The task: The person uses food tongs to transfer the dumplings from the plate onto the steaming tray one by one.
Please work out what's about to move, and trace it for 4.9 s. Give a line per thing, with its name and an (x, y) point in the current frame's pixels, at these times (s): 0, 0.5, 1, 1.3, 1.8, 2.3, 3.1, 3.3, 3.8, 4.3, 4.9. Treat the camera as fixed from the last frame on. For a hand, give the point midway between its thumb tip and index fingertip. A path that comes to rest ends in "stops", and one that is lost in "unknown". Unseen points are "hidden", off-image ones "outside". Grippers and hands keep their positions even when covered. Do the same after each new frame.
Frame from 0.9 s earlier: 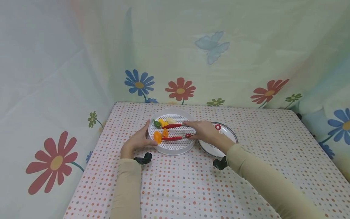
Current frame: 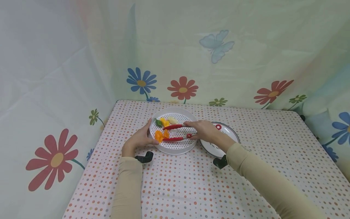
red-tipped food tongs: (185, 131) (185, 132) (194, 131) (219, 132) (238, 140) (237, 140) (236, 137) (236, 136) (236, 131) (235, 125) (231, 123)
right hand: (194, 133) (194, 132) (205, 132) (231, 134) (251, 144) (249, 143) (248, 139) (246, 138) (246, 131) (245, 126) (241, 123)

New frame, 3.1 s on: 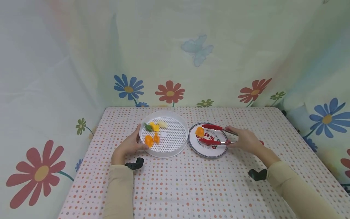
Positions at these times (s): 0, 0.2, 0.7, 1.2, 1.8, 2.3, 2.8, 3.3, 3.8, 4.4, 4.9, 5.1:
red-tipped food tongs: (224, 136) (223, 135) (223, 130) (222, 124) (218, 122) (218, 121) (220, 116) (190, 121) (183, 126) (181, 128) (182, 127) (184, 124)
orange dumpling: (200, 132) (200, 132) (200, 132) (200, 132) (200, 130) (200, 129) (197, 119) (169, 126) (164, 132) (163, 134) stops
right hand: (234, 137) (233, 136) (233, 129) (231, 124) (227, 122) (228, 123) (230, 117) (200, 121) (192, 127) (189, 128) (190, 127) (195, 125)

